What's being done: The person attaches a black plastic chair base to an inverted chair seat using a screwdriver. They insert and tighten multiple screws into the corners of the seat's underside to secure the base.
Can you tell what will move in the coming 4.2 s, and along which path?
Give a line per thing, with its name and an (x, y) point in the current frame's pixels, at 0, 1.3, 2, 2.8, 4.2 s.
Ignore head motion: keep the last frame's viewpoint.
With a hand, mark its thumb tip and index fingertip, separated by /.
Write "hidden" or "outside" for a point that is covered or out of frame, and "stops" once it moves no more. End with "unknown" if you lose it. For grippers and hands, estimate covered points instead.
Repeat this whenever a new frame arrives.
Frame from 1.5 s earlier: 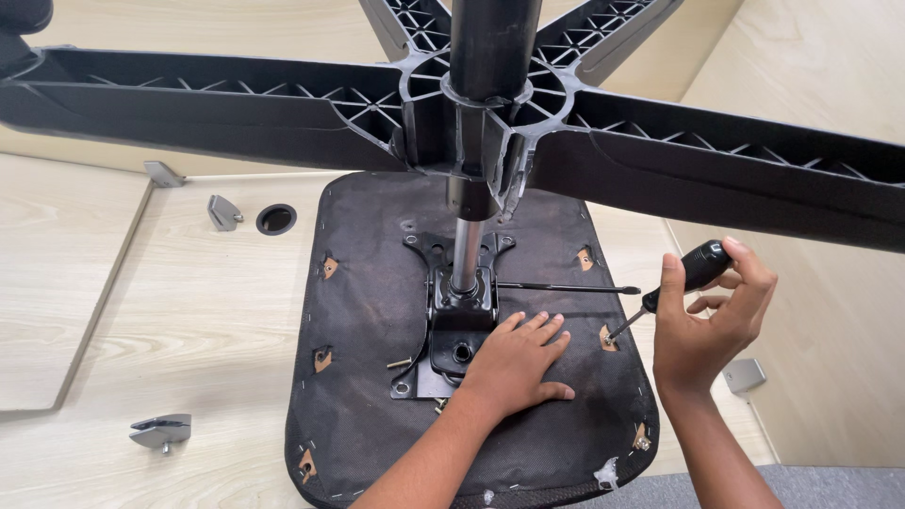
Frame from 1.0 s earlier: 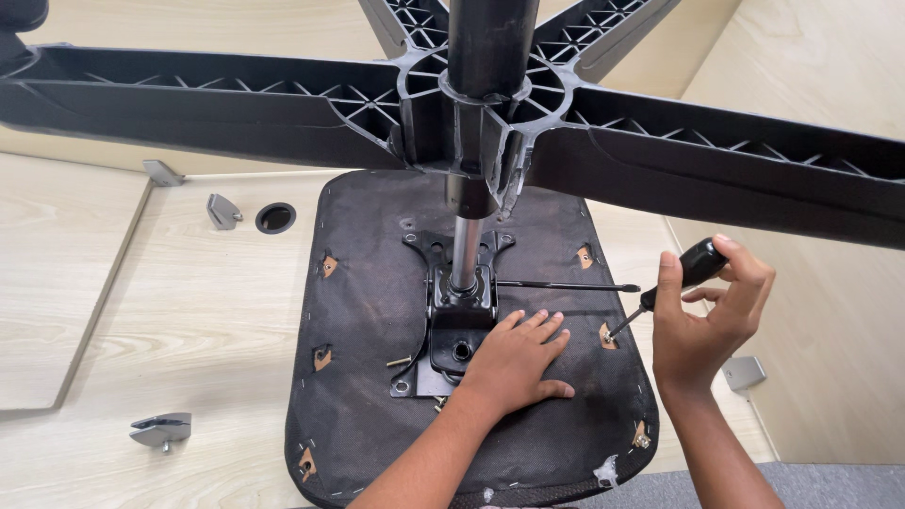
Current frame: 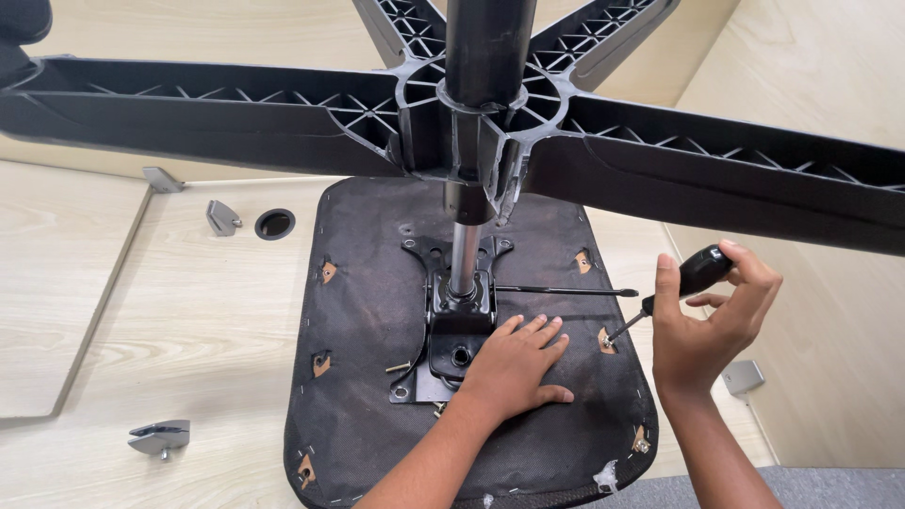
right hand: (673, 261)/(718, 253) (693, 264)/(728, 239) (700, 286)/(750, 247) (671, 268)/(706, 248) (692, 261)/(718, 233)

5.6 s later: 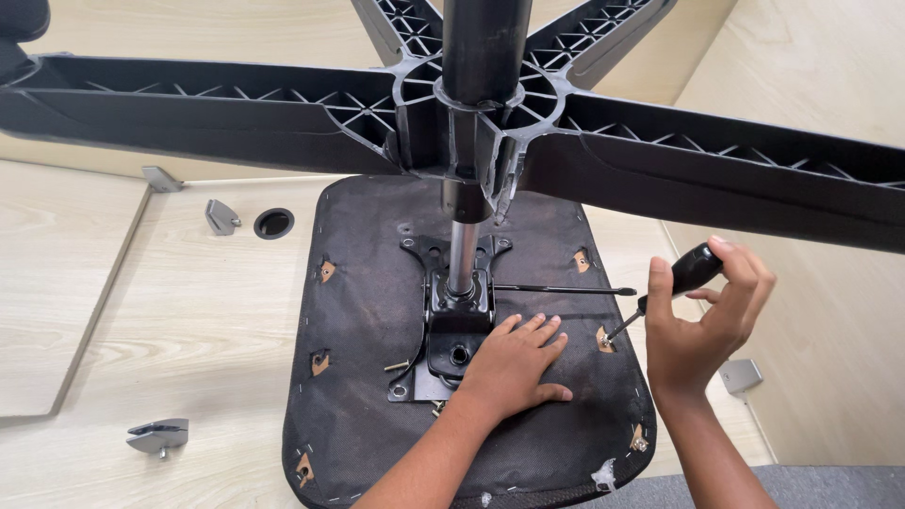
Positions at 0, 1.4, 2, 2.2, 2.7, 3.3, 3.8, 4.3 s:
right hand: (663, 268)/(708, 249) (682, 253)/(717, 245) (672, 260)/(722, 247) (679, 263)/(714, 241) (668, 252)/(726, 245) (691, 268)/(710, 242) (686, 266)/(721, 236) (663, 261)/(714, 238)

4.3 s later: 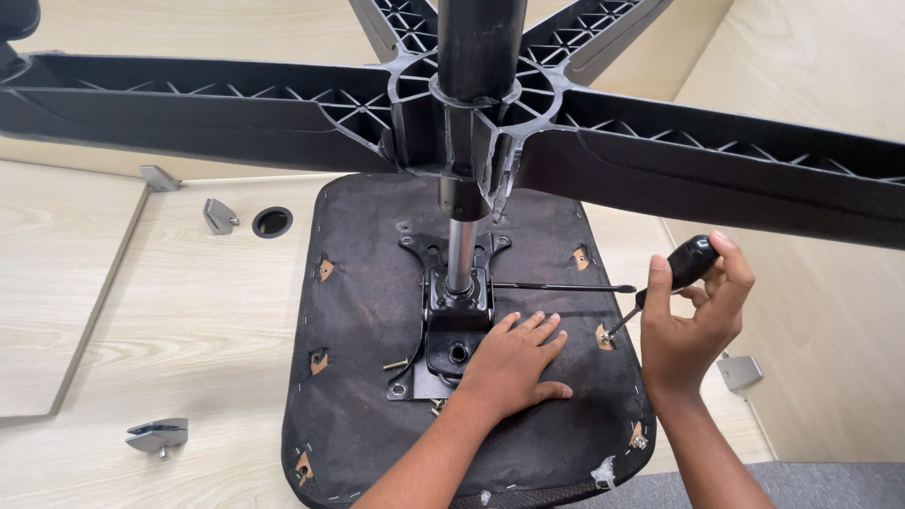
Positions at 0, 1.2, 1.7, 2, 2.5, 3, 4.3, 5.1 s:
black-handled screwdriver: (669, 280) (670, 276) (669, 278) (669, 279) (665, 278) (657, 281) (689, 310) (703, 327)
brass-colored screw: (605, 336) (608, 337) (607, 337) (606, 336) (604, 338) (594, 337) (523, 403) hidden
left hand: (571, 400)/(563, 334) (571, 400)/(563, 334) (571, 400)/(563, 334) (571, 400)/(562, 334) (571, 400)/(563, 334) (571, 396)/(563, 331) (516, 408)/(512, 399) (601, 434)/(605, 395)
right hand: (660, 259)/(711, 236) (665, 254)/(711, 225) (659, 258)/(710, 237) (681, 267)/(712, 240) (682, 276)/(723, 238) (684, 260)/(710, 232) (698, 249)/(707, 259) (707, 277)/(704, 308)

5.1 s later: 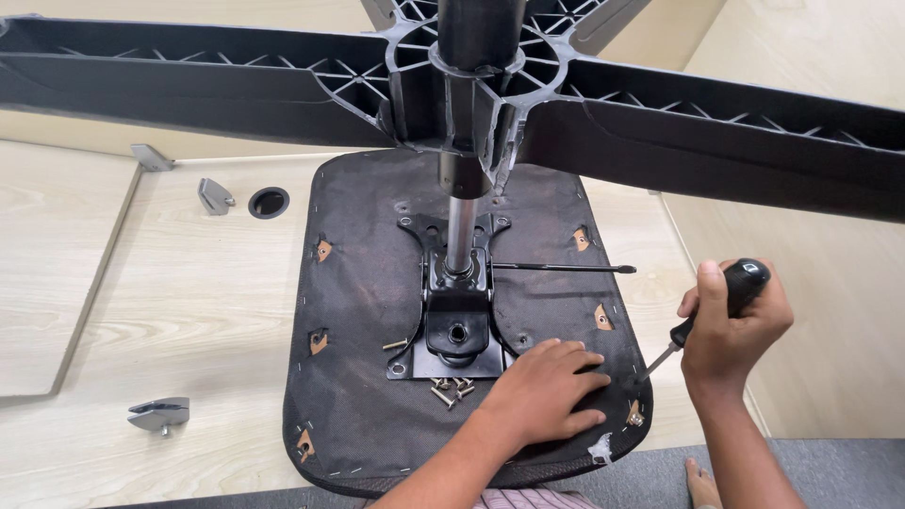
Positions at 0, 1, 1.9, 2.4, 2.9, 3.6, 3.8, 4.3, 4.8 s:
black-handled screwdriver: (704, 314) (709, 348) (710, 376) (712, 404) (721, 412) (726, 415) (725, 414) (721, 404) (730, 407)
left hand: (600, 421)/(604, 382) (633, 439)/(639, 417) (652, 429)/(658, 407) (651, 428)/(663, 412) (652, 426)/(658, 422) (613, 451)/(619, 370) (613, 449)/(619, 372) (613, 449)/(622, 383) (615, 447)/(623, 383)
right hand: (710, 263)/(706, 294) (716, 298)/(702, 327) (718, 335)/(700, 351) (714, 379)/(703, 382) (716, 384)/(745, 382) (728, 397)/(767, 392) (722, 402)/(774, 371) (753, 405)/(779, 368) (732, 391)/(791, 372)

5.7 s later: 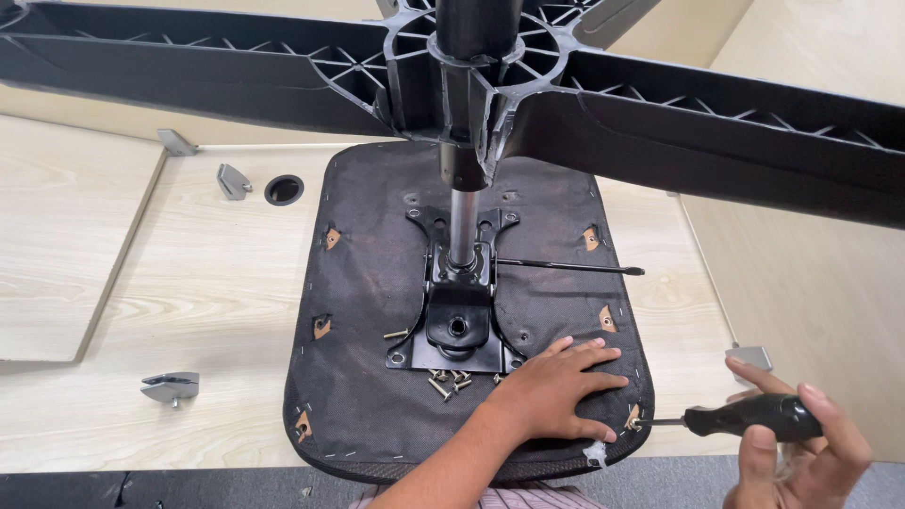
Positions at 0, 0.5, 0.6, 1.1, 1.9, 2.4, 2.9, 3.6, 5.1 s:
black-handled screwdriver: (730, 418) (725, 406) (723, 405) (725, 403) (721, 400) (725, 398) (722, 397) (724, 401) (721, 393)
right hand: (747, 410)/(798, 393) (755, 405)/(803, 374) (750, 402)/(792, 384) (758, 405)/(810, 376) (716, 389)/(782, 369) (748, 391)/(794, 365) (759, 396)/(794, 356) (723, 386)/(789, 365) (742, 386)/(792, 361)

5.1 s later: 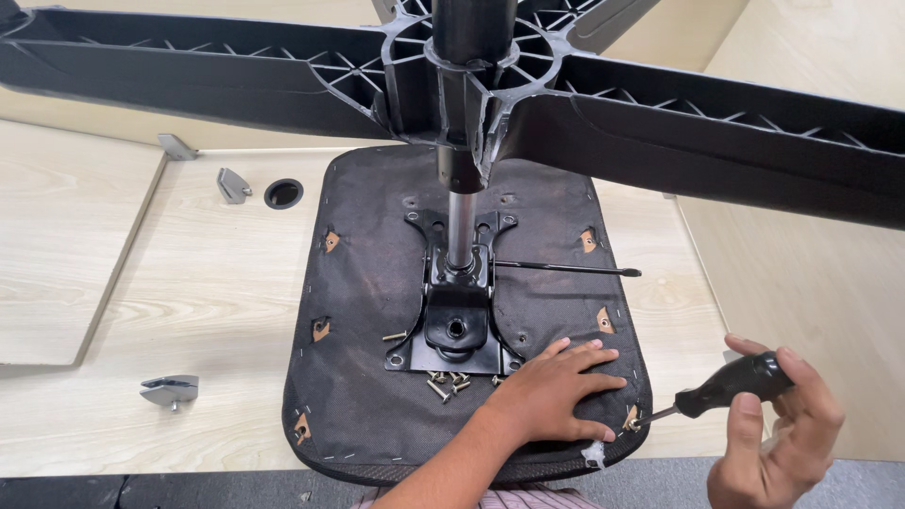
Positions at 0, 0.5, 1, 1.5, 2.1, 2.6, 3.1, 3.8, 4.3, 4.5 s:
black-handled screwdriver: (717, 392) (714, 390) (707, 378) (702, 374) (705, 375) (704, 373) (708, 381) (703, 379) (706, 380) (702, 374)
right hand: (738, 384)/(787, 359) (737, 383)/(778, 353) (713, 355)/(772, 333) (689, 348)/(752, 334) (710, 353)/(768, 326) (715, 348)/(760, 322) (704, 349)/(776, 349) (690, 355)/(756, 339) (698, 349)/(759, 335) (704, 341)/(755, 319)

